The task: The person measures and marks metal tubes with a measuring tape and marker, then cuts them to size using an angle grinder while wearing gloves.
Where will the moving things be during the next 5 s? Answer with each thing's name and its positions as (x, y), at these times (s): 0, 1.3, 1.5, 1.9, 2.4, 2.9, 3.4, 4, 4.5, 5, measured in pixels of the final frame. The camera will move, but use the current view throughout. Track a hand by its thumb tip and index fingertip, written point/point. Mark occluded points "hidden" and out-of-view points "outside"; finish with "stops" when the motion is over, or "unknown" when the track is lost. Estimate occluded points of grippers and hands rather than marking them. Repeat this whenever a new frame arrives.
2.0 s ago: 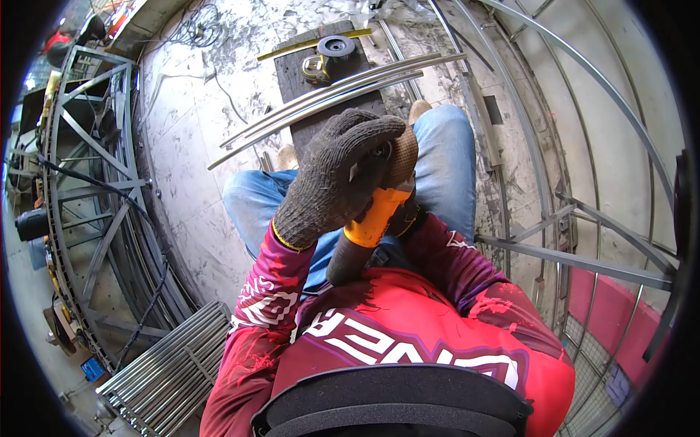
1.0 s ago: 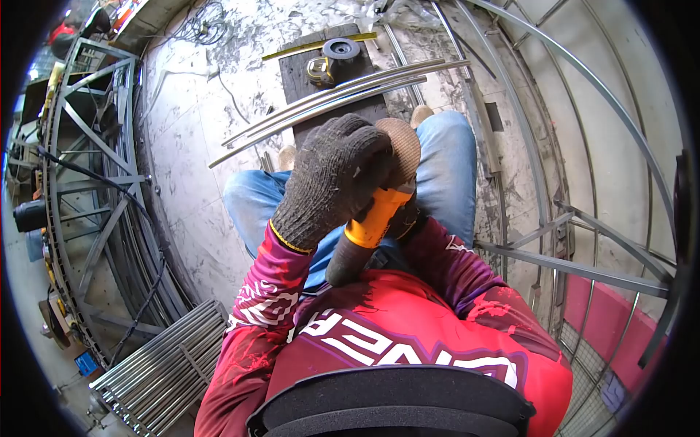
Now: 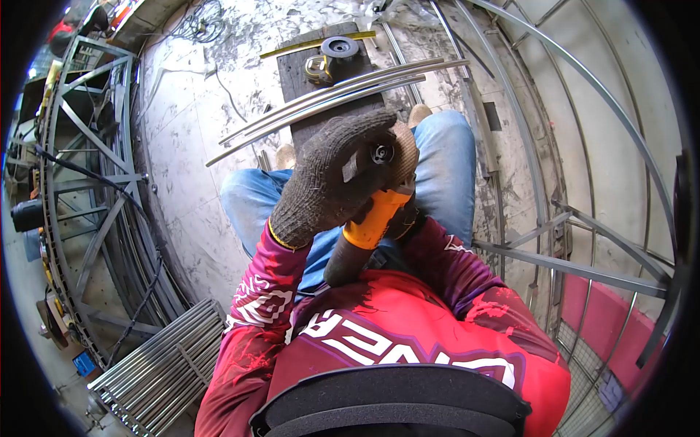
left hand: (382, 168)/(385, 121) (392, 190)/(391, 125) (392, 184)/(389, 126) (392, 184)/(387, 125) (379, 164)/(373, 133) (364, 152)/(365, 131) (361, 159)/(382, 136) (367, 157)/(379, 130) (359, 157)/(386, 132) (386, 168)/(386, 113)
right hand: (408, 152)/(357, 144) (391, 158)/(354, 159) (391, 161)/(358, 158) (383, 166)/(355, 158) (396, 162)/(362, 164) (398, 167)/(359, 161) (402, 161)/(356, 152) (404, 157)/(357, 176) (398, 157)/(360, 162) (404, 158)/(357, 167)

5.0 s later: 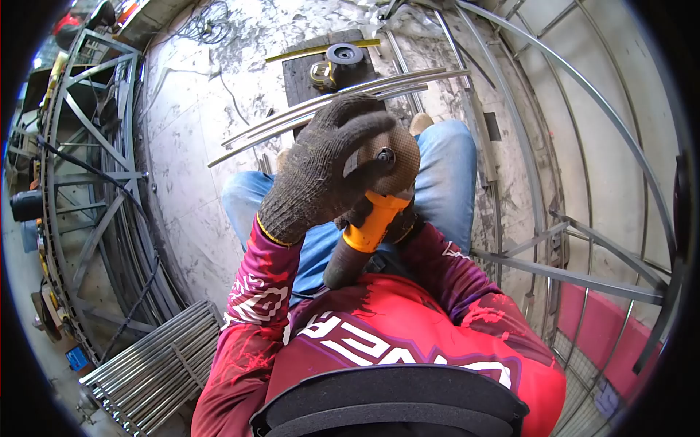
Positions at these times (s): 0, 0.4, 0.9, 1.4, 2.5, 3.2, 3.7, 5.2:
orange angle grinder: (373, 220) (389, 223) (397, 219) (398, 225) hidden (380, 235) (365, 221) (313, 148)
grinder lock nut: (386, 157) hidden hidden hidden hidden hidden hidden (327, 120)
left hand: (388, 171)/(390, 118) (405, 187)/(407, 142) (369, 154)/(361, 139) (358, 158)/(347, 141) (376, 207)/(349, 164) (372, 164)/(370, 145) (343, 197)/(321, 141) (281, 134)/(278, 131)
right hand: (404, 163)/(359, 170) (414, 165)/(377, 156) (421, 174)/(399, 155) (419, 172)/(391, 154) (421, 182)/(387, 166) (408, 179)/(372, 167) (398, 169)/(353, 164) (325, 129)/(312, 148)

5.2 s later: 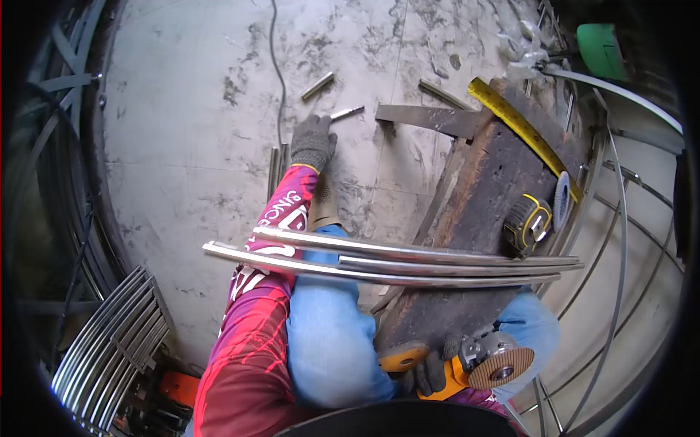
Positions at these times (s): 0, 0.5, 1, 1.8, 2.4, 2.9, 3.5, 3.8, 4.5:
orange angle grinder: (457, 374) (441, 370) (436, 391) (488, 436) (496, 431) (500, 426) (504, 421) (505, 421) (495, 422)
grinder lock nut: (502, 373) (480, 373) (473, 381) (529, 428) (532, 416) (532, 409) (531, 403) (535, 402) (537, 411)
marker pen: (347, 113) (340, 91) (323, 123) (404, 240) (465, 341) (454, 342) stops
short metal tube offcut: (317, 86) (324, 81) (302, 119) (399, 239) (480, 350) stops
grey flap disc: (562, 201) (562, 201) (562, 201) (562, 201) (562, 201) (562, 201) (547, 185) (550, 224) (556, 273)
left hand: (331, 134)/(328, 121) (329, 110)/(326, 107) (315, 146)/(304, 139) (408, 405)/(423, 401) (450, 347)/(464, 340) (486, 325)/(491, 312) (523, 213)/(539, 178) (528, 242)/(547, 213) (390, 257)/(374, 233)
right hand: (488, 367)/(445, 344) (490, 345)/(450, 327) (495, 345)/(457, 330) outside/(511, 421) (506, 433)/(517, 414) (508, 429)/(516, 408) (513, 424)/(518, 401) (514, 426)/(519, 401) (509, 429)/(516, 404)

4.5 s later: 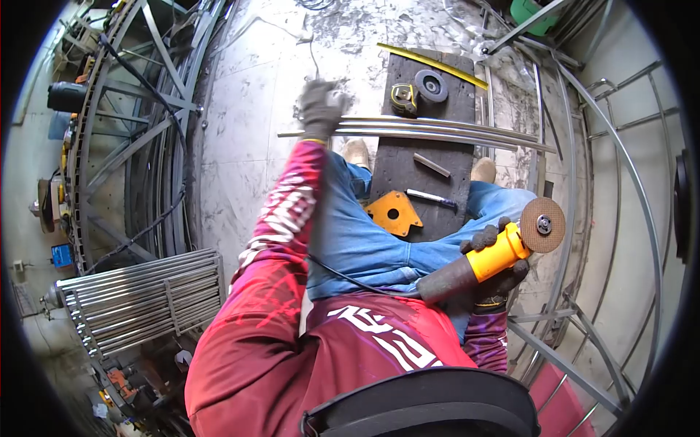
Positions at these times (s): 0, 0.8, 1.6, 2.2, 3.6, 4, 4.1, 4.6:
grinder lock nut: (544, 224) (538, 216) (537, 214) stops
long curved steel tube: (429, 122) (427, 121) (435, 121) (447, 122) (466, 126) (443, 122) (443, 121) (460, 114)
long curved steel tube: (405, 133) (414, 135) (430, 134) (438, 135) (463, 138) (442, 136) stops
medium-length steel tube: (448, 131) (448, 131) (442, 129) (455, 129) (473, 132) (461, 130) stops
left hand: (343, 97)/(334, 86) (296, 111)/(308, 120) (310, 102)/(326, 113) (317, 100)/(329, 112) (384, 129)/(385, 121) (395, 132)/(397, 124) (405, 135)/(407, 127) (407, 139)/(411, 128)
right hand: (524, 266)/(506, 219) (522, 257)/(501, 219) (522, 257)/(501, 219) (523, 259)/(492, 227) (522, 257)/(503, 217) (522, 256)/(495, 222) stops

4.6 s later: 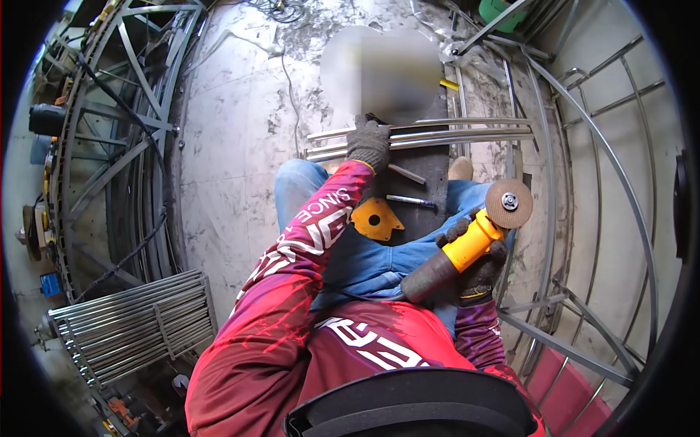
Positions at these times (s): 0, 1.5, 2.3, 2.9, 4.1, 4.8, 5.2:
orange angle grinder: (472, 243) (474, 247) (500, 270) (500, 261) (488, 253) (499, 266) (567, 319)
grinder lock nut: (510, 202) (507, 202) (536, 248) (531, 239) (526, 214) (545, 236) (614, 307)
long curved steel tube: (416, 143) (452, 135) (443, 127) (443, 127) (427, 129) (420, 132) (414, 147)
medium-length steel tube: (435, 134) (534, 152) (509, 181) hidden hidden hidden hidden
left hand: (382, 145)/(385, 134) (379, 137)/(381, 131) (481, 210)/(482, 194) (522, 174)/(515, 166) (399, 139)/(402, 134) (392, 133)/(391, 131) (373, 153)/(375, 146)
right hand: (503, 245)/(471, 216) (497, 248)/(473, 223) (519, 279)/(500, 245) (522, 272)/(504, 238) (514, 258)/(492, 219) (526, 276)/(510, 237) (583, 336)/(587, 287)

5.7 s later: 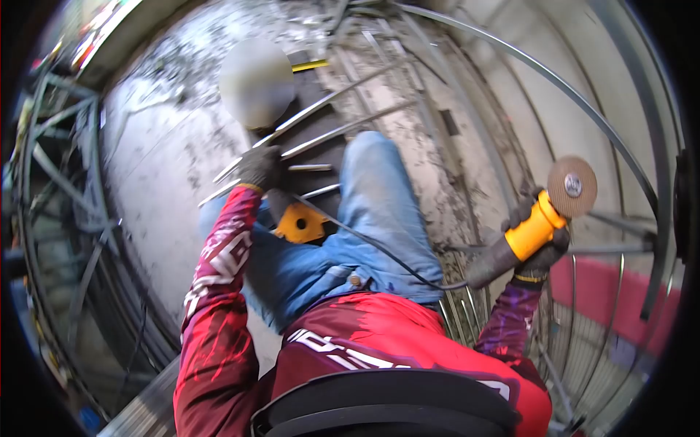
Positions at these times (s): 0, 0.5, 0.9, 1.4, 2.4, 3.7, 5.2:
orange angle grinder: (534, 227) (515, 223) (487, 225) (487, 201) (475, 205) (555, 136) (451, 152)
grinder lock nut: (573, 185) (545, 169) (497, 168) (489, 125) (479, 139) (550, 80) (428, 117)
left hand: (284, 160)/(277, 159) (263, 170)/(262, 161) (352, 165)/(355, 143) (486, 273)/(485, 245) (472, 266)/(453, 203) (365, 128)/(362, 119) (377, 128)/(367, 128)
right hand: (559, 232)/(537, 188) (539, 226)/(515, 185) (509, 223)/(486, 191) (523, 195)/(492, 166) (499, 198)/(488, 178) (551, 128)/(550, 110) (437, 150)/(453, 128)

